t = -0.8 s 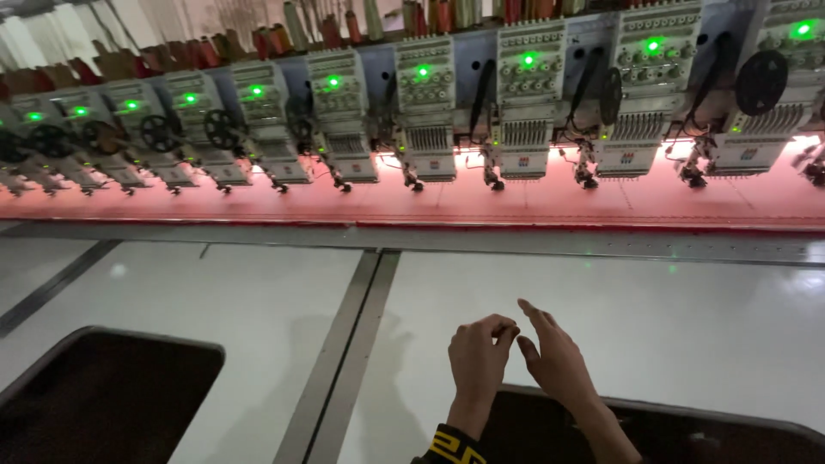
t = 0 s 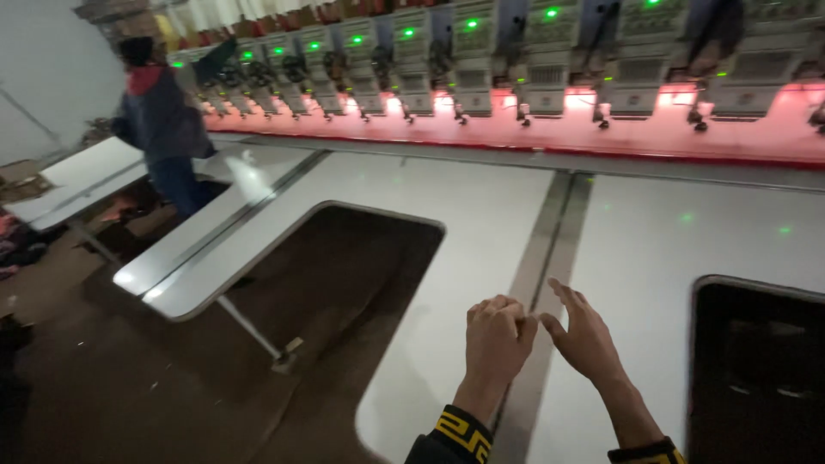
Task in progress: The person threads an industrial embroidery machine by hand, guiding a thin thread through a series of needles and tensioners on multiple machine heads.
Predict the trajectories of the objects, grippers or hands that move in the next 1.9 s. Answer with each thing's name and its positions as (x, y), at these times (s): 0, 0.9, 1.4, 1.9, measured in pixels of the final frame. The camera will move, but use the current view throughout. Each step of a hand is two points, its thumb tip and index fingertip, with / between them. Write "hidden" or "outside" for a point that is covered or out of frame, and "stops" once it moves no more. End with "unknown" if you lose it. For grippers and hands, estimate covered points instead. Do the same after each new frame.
left hand: (530, 316)/(522, 336) (485, 277)/(482, 251) (491, 211)/(494, 188) (539, 157)/(544, 139)
right hand: (541, 312)/(549, 279) (520, 279)/(538, 254) (518, 224)/(535, 208) (551, 165)/(565, 155)

